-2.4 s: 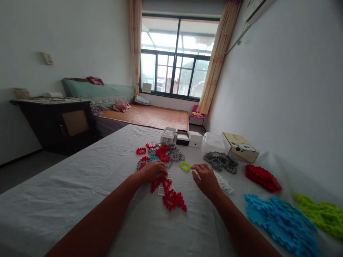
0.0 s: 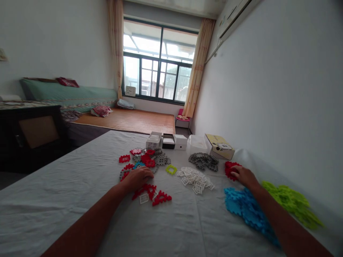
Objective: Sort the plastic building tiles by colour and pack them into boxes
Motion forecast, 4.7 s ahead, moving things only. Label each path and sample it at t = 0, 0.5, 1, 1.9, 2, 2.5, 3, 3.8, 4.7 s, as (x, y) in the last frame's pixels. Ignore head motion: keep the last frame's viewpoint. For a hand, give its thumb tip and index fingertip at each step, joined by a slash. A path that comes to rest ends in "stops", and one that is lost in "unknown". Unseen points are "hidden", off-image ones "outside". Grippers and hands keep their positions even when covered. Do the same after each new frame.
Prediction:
red triangle tile: (161, 198) (161, 198) (184, 183) hidden hidden hidden hidden hidden hidden
red triangle tile: (151, 190) (151, 190) (151, 190) (151, 190) (150, 192) (165, 189) (173, 178) hidden hidden
red triangle tile: (139, 191) (139, 191) (139, 191) (139, 191) (139, 191) (139, 191) (139, 191) (139, 191) (166, 177)
blue square frame tile: (139, 165) (139, 165) (139, 165) (139, 165) (139, 165) (139, 165) (139, 166) (138, 167) (144, 172)
left hand: (146, 178)/(153, 180) (146, 179)/(152, 180) (146, 178)/(152, 180) (144, 177)/(151, 177) (144, 177)/(151, 178) (145, 177)/(152, 178) (147, 171)/(154, 171) (133, 164)/(132, 161) (135, 164)/(137, 167)
right hand: (232, 172)/(230, 171) (181, 188)/(178, 184) (183, 186)/(181, 180) (153, 201)/(150, 186) (148, 204)/(145, 188) (163, 195)/(164, 187) (174, 184)/(173, 178) (220, 157)/(219, 157) (168, 180)/(166, 176)

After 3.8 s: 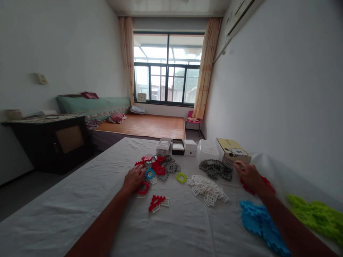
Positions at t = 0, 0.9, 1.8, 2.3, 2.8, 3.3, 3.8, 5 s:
lime green square frame tile: (181, 177) (181, 177) (180, 177) (220, 184) (297, 201) hidden hidden hidden
red triangle tile: (156, 202) (176, 187) hidden hidden hidden hidden hidden hidden
blue square frame tile: (150, 173) (153, 184) stops
red square frame tile: (144, 188) (142, 199) stops
left hand: (145, 171)/(145, 168) (146, 172)/(149, 174) (146, 173)/(149, 175) (148, 174)/(149, 174) (148, 174)/(149, 173) (149, 174)/(150, 175) stops
right hand: (234, 165)/(233, 164) (178, 190)/(177, 186) (180, 182)/(178, 177) (221, 190)/(220, 178) (309, 211)/(300, 204) unknown

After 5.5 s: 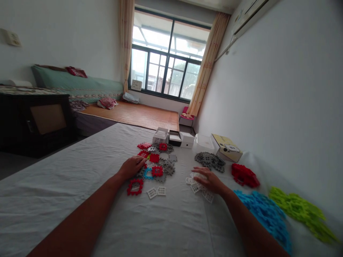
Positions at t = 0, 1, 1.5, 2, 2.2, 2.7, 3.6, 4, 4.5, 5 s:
red square tile with cutout: (157, 171) (157, 171) (157, 171) (157, 171) (157, 171) (157, 171) (172, 162) (187, 155) (186, 157) (181, 167)
grey square tile: (169, 169) (171, 169) (205, 156) hidden hidden hidden hidden hidden hidden hidden
grey square frame tile: hidden hidden (169, 164) (169, 164) (168, 165) (184, 160) hidden hidden hidden hidden
grey square tile: (161, 178) (161, 178) (161, 178) (161, 178) (161, 178) (161, 178) (180, 165) (187, 162) (202, 156) hidden
right hand: (198, 177)/(194, 172) (172, 173)/(170, 166) (202, 157)/(203, 153) (184, 160)/(181, 156) (169, 172)/(167, 166) (182, 168)/(182, 163) (183, 168)/(179, 161) (191, 166)/(189, 158) (200, 157)/(201, 152) (182, 172)/(179, 165)

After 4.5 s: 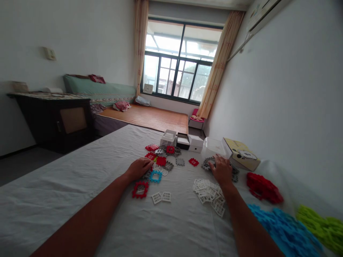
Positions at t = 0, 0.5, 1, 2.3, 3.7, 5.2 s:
red square tile with cutout: (193, 162) (188, 172) (203, 161) hidden hidden hidden
left hand: (153, 162)/(151, 169) (153, 163)/(150, 169) (153, 163)/(151, 169) (153, 163)/(149, 169) (154, 163)/(151, 169) (146, 156)/(149, 152)
right hand: (209, 162)/(211, 157) (188, 178)/(185, 170) (203, 164)/(200, 163) (180, 166)/(177, 161) (242, 180)/(236, 179) unknown

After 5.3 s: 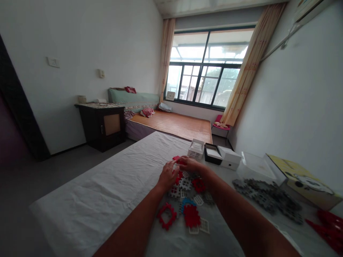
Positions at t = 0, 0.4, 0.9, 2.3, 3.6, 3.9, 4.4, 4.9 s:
small red square tile: (176, 158) (180, 163) (180, 163) (180, 163) (191, 171) stops
grey square frame tile: hidden hidden hidden hidden hidden (214, 189) (227, 186) (254, 185)
left hand: (179, 168)/(179, 162) (189, 179)/(190, 176) (191, 175)/(189, 179) (188, 177)/(186, 175) (189, 167)/(189, 172) (194, 174)/(195, 175) (199, 188)/(202, 176) (201, 184)/(200, 180)
right hand: (180, 167)/(178, 165) (211, 176)/(209, 173) (241, 223)/(235, 209) outside (226, 184)/(219, 180) (215, 192)/(214, 182) (232, 184)/(234, 186) (254, 180)/(250, 175)

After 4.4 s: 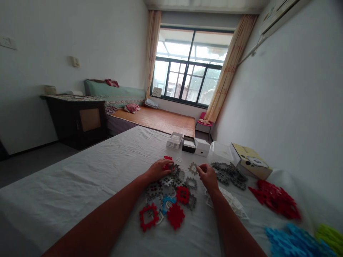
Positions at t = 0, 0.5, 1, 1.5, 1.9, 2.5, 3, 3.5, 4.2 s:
grey square frame tile: (193, 168) (213, 166) hidden hidden hidden hidden hidden hidden hidden
grey square frame tile: hidden (175, 169) (181, 169) (212, 162) hidden hidden hidden hidden hidden
grey square frame tile: hidden hidden hidden hidden (180, 174) (180, 174) (180, 174) (180, 174) (201, 164)
left hand: (170, 172)/(174, 162) (172, 168)/(172, 165) (173, 167)/(175, 165) (171, 171)/(175, 168) (172, 175)/(174, 172) (170, 171)/(171, 170) (169, 170)/(172, 169) (167, 169)/(171, 168) (171, 167)/(174, 166)
right hand: (197, 166)/(199, 169) (213, 162)/(212, 159) (188, 168)/(187, 167) (212, 164)/(216, 160) (192, 169)/(190, 164) (191, 171)/(188, 168) (202, 152)/(200, 150) (203, 162)/(202, 162) (204, 165)/(204, 163)

